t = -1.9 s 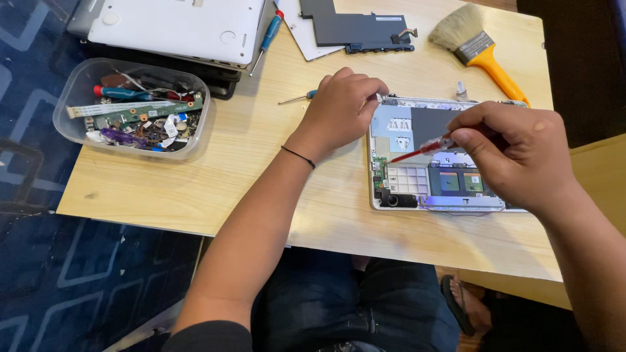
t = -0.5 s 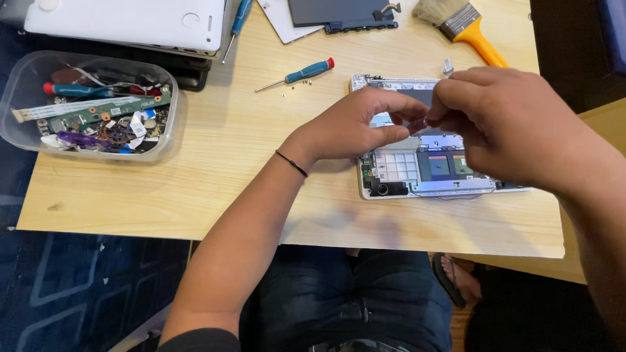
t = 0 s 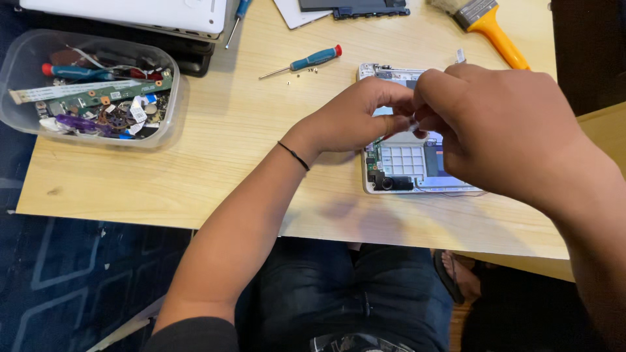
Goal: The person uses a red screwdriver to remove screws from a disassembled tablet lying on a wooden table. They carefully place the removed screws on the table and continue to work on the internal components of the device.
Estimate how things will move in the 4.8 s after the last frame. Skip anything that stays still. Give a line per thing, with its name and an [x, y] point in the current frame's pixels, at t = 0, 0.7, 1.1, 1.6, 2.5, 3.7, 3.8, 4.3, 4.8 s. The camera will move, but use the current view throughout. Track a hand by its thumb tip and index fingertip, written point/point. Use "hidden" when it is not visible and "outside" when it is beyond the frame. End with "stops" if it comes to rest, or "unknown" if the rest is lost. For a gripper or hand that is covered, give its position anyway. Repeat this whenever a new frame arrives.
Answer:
red screwdriver: [415, 125] [424, 122] [412, 126] [422, 113] [417, 133] [428, 130] [443, 124] [576, 105] [508, 117]
left hand: [413, 124]/[423, 131] [427, 129]/[433, 128] [407, 132]/[414, 120] [424, 132]/[416, 115] [402, 126]/[423, 137] [437, 151]/[423, 126] [418, 132]/[421, 113] [383, 144]/[376, 141] [369, 141]/[359, 135]
right hand: [459, 130]/[445, 114] [458, 138]/[446, 118] [438, 126]/[431, 109] [444, 99]/[453, 97] [460, 132]/[448, 118] [466, 140]/[440, 130] [464, 139]/[441, 116] [609, 99]/[606, 97] [537, 113]/[542, 104]

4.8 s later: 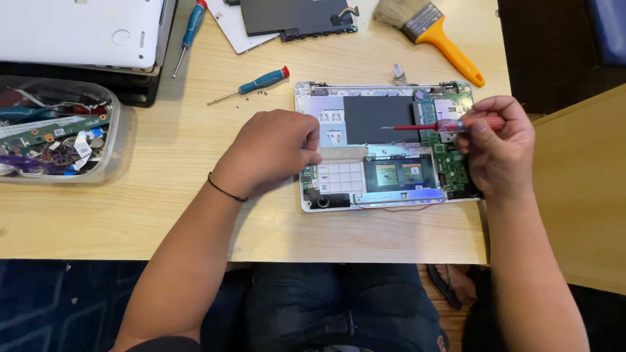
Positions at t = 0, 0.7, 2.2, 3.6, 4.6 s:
red screwdriver: [450, 126] [433, 141] [427, 147] [390, 144] [388, 129]
left hand: [317, 159]/[305, 154] [349, 164]/[350, 165] [345, 164]/[344, 164] [346, 163]/[347, 160] [391, 137]/[395, 123]
right hand: [474, 121]/[481, 111] [464, 135]/[467, 129] [460, 142]/[465, 139] [396, 131]/[425, 128] [401, 137]/[396, 117]

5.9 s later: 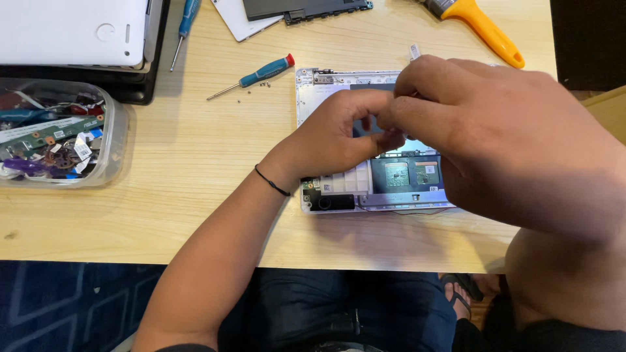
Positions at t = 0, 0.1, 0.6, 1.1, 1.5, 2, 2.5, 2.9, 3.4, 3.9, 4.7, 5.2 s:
red screwdriver: [393, 129] [396, 136] [404, 130] [426, 109] [426, 99] [451, 130] [462, 135] [456, 139] [452, 136] [451, 138] [450, 126] [463, 111]
left hand: [403, 135]/[409, 131] [404, 139]/[403, 130] [410, 150]/[401, 122] [379, 148]/[384, 140] [341, 105]/[341, 112] [235, 92]/[254, 96] [244, 71]/[254, 74] [298, 75]/[300, 80] [337, 95]/[336, 94] [421, 129]/[445, 107] [454, 138]/[448, 132] [447, 129]/[458, 131]
right hand: [445, 134]/[381, 108] [404, 143]/[384, 109] [416, 131]/[415, 109] [433, 97]/[450, 95] [443, 102]/[447, 80] [445, 127]/[475, 120] [466, 131]/[486, 119] [456, 134]/[478, 120] [457, 124]/[484, 120] [491, 134]/[483, 132] [480, 129]/[467, 126] [478, 126]/[472, 107]

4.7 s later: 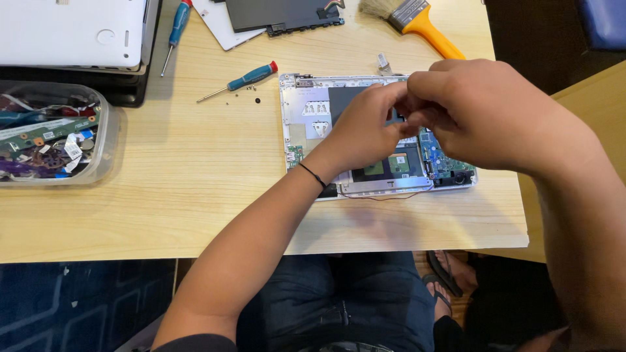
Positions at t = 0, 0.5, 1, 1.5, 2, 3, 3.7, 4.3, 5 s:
red screwdriver: [413, 115] [423, 103] [412, 121] [425, 121] [434, 123] [418, 125] [411, 127] [433, 133] [469, 134]
left hand: [417, 125]/[412, 120] [411, 120]/[419, 120] [417, 131]/[417, 125] [416, 129]/[425, 127] [428, 136]/[438, 125] [423, 137]/[410, 125] [413, 135]/[405, 125] [404, 141]/[412, 134] [383, 145]/[395, 148]
right hand: [436, 116]/[426, 114] [435, 115]/[429, 99] [424, 114]/[439, 114] [429, 108]/[449, 101] [442, 120]/[459, 111] [436, 114]/[447, 119] [437, 125]/[417, 122] [442, 134]/[446, 123] [477, 132]/[482, 127]

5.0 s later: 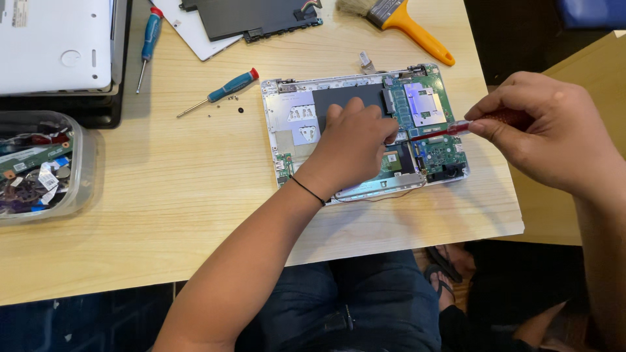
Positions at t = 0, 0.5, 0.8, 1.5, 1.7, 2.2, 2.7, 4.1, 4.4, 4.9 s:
red screwdriver: [458, 128] [450, 123] [442, 130] [457, 123] [456, 120] [450, 115] [442, 124] [443, 124] [440, 126] [437, 128]
left hand: [373, 144]/[385, 146] [412, 137]/[421, 128] [438, 131]/[449, 135] [444, 132]/[455, 130] [445, 132]/[460, 123] [444, 128]/[449, 124] [452, 136]/[444, 115] [442, 130]/[457, 106] [444, 139]/[436, 113] [409, 140]/[408, 113]
right hand: [466, 125]/[470, 120] [455, 108]/[474, 124] [445, 117]/[472, 129] [470, 91]/[480, 88] [472, 100]/[482, 108] [484, 135]/[466, 118] [458, 121]/[446, 111] [488, 111]/[446, 105] [461, 105]/[440, 97] [462, 114]/[443, 115]

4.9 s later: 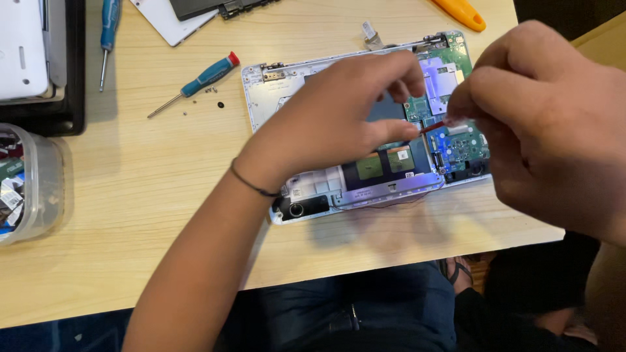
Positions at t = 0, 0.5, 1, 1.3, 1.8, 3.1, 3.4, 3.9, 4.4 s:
red screwdriver: [454, 120] [466, 110] [476, 86] [468, 95] [466, 125] [437, 126] [436, 120] [449, 123] [430, 119]
small dark screw: hidden [401, 135] [376, 118] hidden hidden [199, 101] stops
left hand: [416, 139]/[414, 103] [370, 124]/[374, 128] [364, 121]/[373, 103] [357, 113]/[356, 124] [206, 110]/[205, 116] [175, 105]/[197, 91] [231, 127]/[246, 103] [390, 99]/[405, 95] [387, 111]/[398, 105]
right hand: [489, 101]/[463, 103] [486, 118]/[471, 80] [498, 75]/[524, 39] [497, 76]/[507, 65] [490, 117]/[497, 104] [452, 111]/[461, 110] [448, 112]/[458, 106] [458, 111]/[465, 110] [440, 90]/[485, 110]

